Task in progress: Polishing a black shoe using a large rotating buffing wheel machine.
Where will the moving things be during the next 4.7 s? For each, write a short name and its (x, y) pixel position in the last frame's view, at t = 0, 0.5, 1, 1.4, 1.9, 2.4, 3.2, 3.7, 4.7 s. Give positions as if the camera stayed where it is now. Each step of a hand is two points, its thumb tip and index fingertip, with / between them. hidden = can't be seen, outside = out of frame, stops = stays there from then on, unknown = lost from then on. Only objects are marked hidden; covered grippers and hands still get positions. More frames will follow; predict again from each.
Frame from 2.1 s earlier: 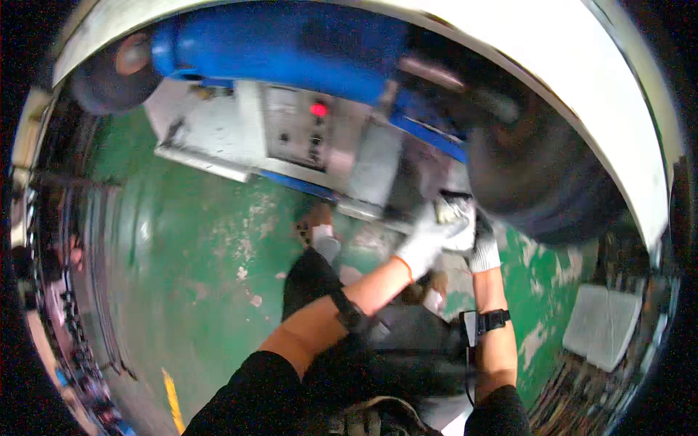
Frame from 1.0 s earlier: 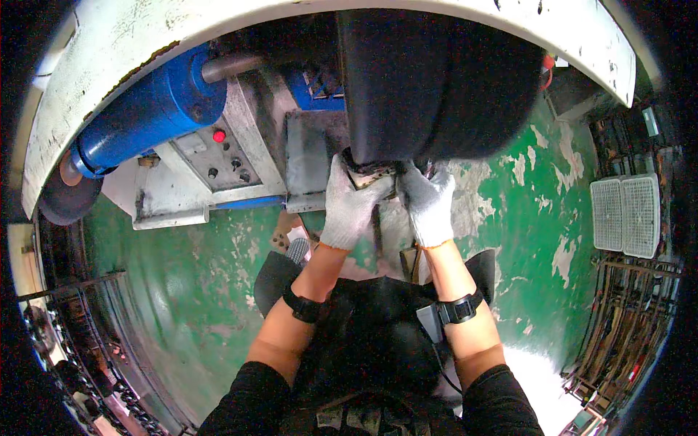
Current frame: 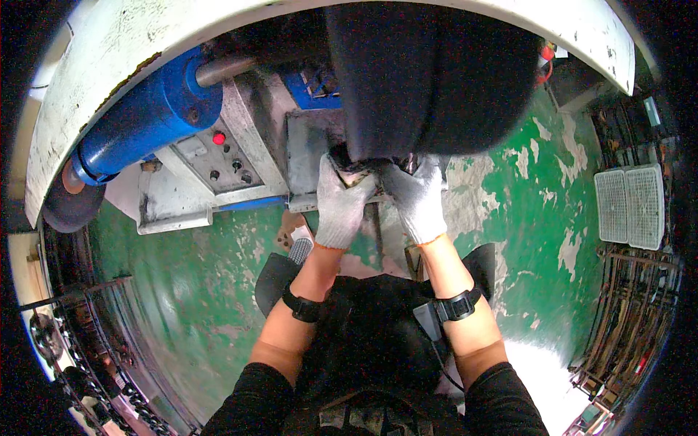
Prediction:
dark polishing compound block in paper wrapper: (352, 166) (362, 169) (366, 171) (365, 171) (366, 172) (360, 171) (360, 172) (358, 171) (353, 169)
small glossy black workpiece: (407, 165) (422, 166) (449, 164) (447, 164) (424, 167) (416, 167) (418, 166) (416, 166) (410, 166)
right hand: (384, 164)/(387, 176) (402, 158)/(400, 160) (432, 160)/(435, 161) (430, 157)/(438, 135) (404, 169)/(407, 170) (395, 166)/(401, 170) (395, 168)/(399, 172) (394, 169)/(398, 172) (388, 168)/(392, 175)

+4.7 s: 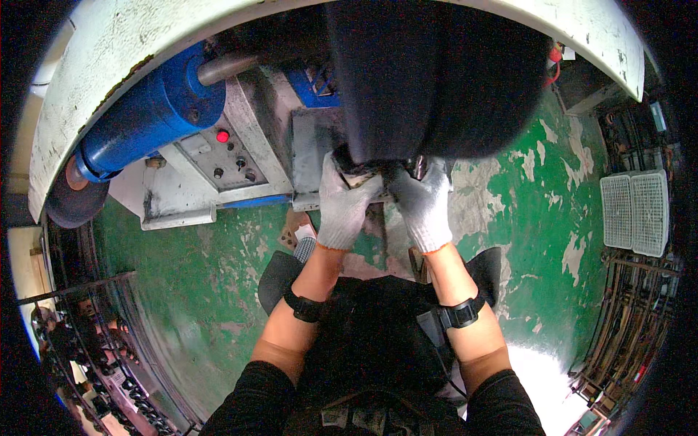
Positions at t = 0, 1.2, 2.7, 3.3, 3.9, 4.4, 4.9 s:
small glossy black workpiece: (414, 167) (427, 166) (441, 167) (429, 167) (430, 167) (429, 167) (436, 166)
right hand: (393, 169)/(397, 176) (405, 164)/(406, 166) (424, 158)/(424, 165) (402, 165)/(411, 174) (406, 160)/(412, 169) (411, 157)/(410, 162) (420, 159)/(416, 165)

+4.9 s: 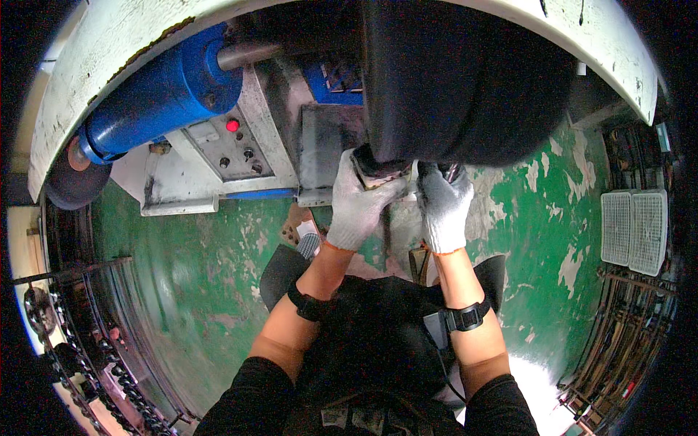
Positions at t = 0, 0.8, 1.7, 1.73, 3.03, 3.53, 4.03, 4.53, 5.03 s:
dark polishing compound block in paper wrapper: (381, 169) (381, 168) (384, 171) (384, 171) (387, 173) (385, 173) (378, 169) (376, 168) (365, 168)
small glossy black workpiece: (447, 171) (449, 172) (447, 172) (447, 172) (447, 171) (445, 171) (439, 170) (435, 169) (426, 169)
left hand: (403, 182)/(377, 153) (397, 180)/(372, 145) (403, 182)/(380, 150) (403, 183)/(381, 151) (408, 183)/(381, 149) (405, 182)/(382, 153) (399, 179)/(376, 154) (396, 179)/(373, 154) (386, 179)/(364, 157)
right hand: (432, 163)/(428, 168) (432, 160)/(429, 168) (423, 165)/(435, 168) (423, 165)/(435, 169) (431, 160)/(429, 168) (426, 159)/(423, 162) (422, 160)/(423, 157) (415, 161)/(416, 163) (404, 159)/(407, 166)

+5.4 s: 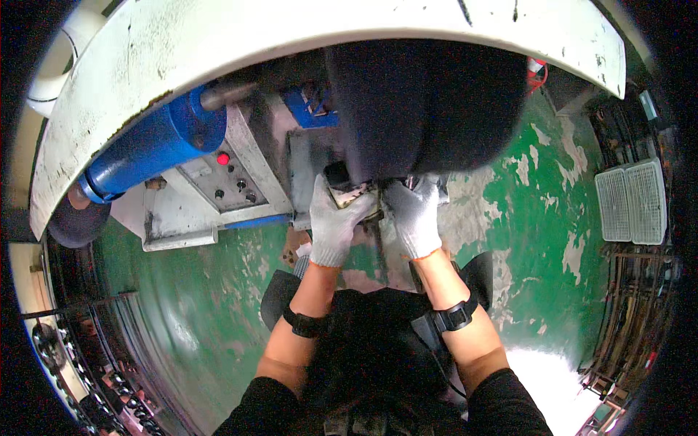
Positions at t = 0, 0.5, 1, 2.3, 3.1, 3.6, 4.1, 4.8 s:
dark polishing compound block in paper wrapper: (349, 187) (361, 191) (365, 192) (366, 191) (366, 192) stops
small glossy black workpiece: (409, 182) (425, 180) (443, 182) (440, 179) (425, 182) (445, 179) (431, 181) (434, 181)
left hand: (371, 197)/(344, 174) (376, 196)/(352, 175) (379, 196)/(355, 171) (386, 196)/(360, 168) (383, 196)/(360, 167) (384, 197)/(361, 173) stops
right hand: (384, 185)/(392, 194) (404, 177)/(409, 189) (427, 177)/(423, 181) (423, 175)/(421, 180) (409, 178)/(407, 181) (424, 175)/(429, 178) (416, 174)/(413, 178) (418, 172)/(414, 178)

